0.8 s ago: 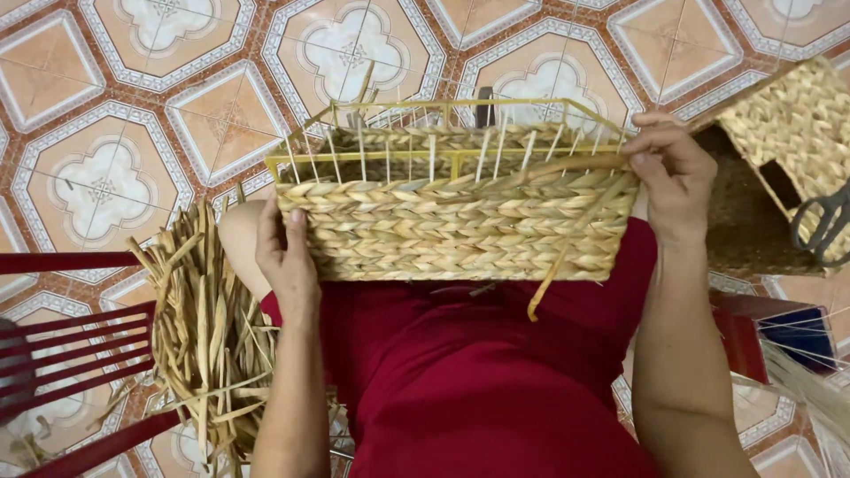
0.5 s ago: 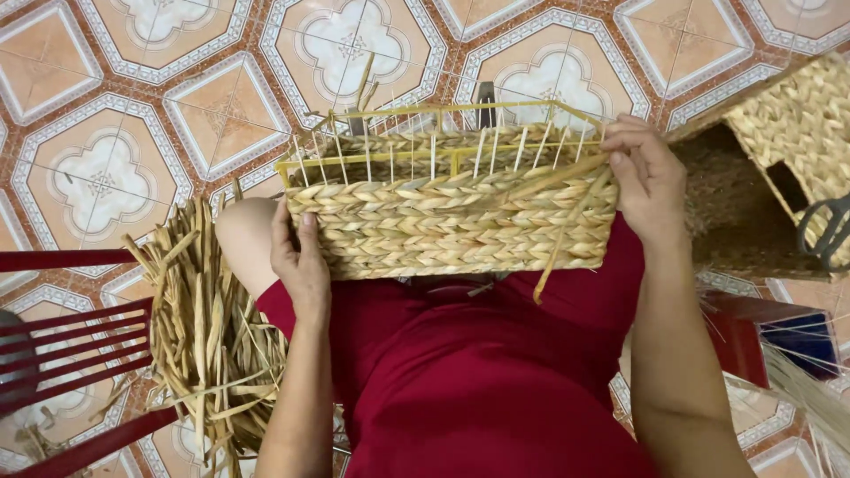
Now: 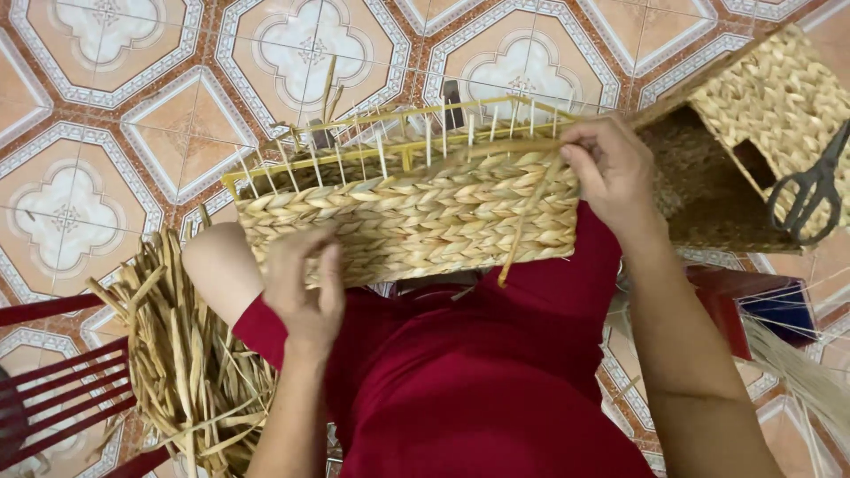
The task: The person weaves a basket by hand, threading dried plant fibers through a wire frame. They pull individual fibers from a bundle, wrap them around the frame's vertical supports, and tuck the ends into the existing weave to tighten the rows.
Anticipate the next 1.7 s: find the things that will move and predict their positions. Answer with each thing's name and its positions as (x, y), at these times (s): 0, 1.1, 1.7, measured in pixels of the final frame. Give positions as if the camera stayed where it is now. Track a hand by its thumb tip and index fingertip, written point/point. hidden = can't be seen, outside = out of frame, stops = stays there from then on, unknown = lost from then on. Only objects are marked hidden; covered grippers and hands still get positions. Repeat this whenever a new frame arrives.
dried fiber weaving strand: (525, 215) (534, 217) (481, 128)
left hand: (332, 242)/(330, 230) (505, 172)/(488, 161) (477, 108)/(499, 138)
right hand: (566, 148)/(571, 137) (559, 138)/(559, 131) (532, 159)/(530, 153)

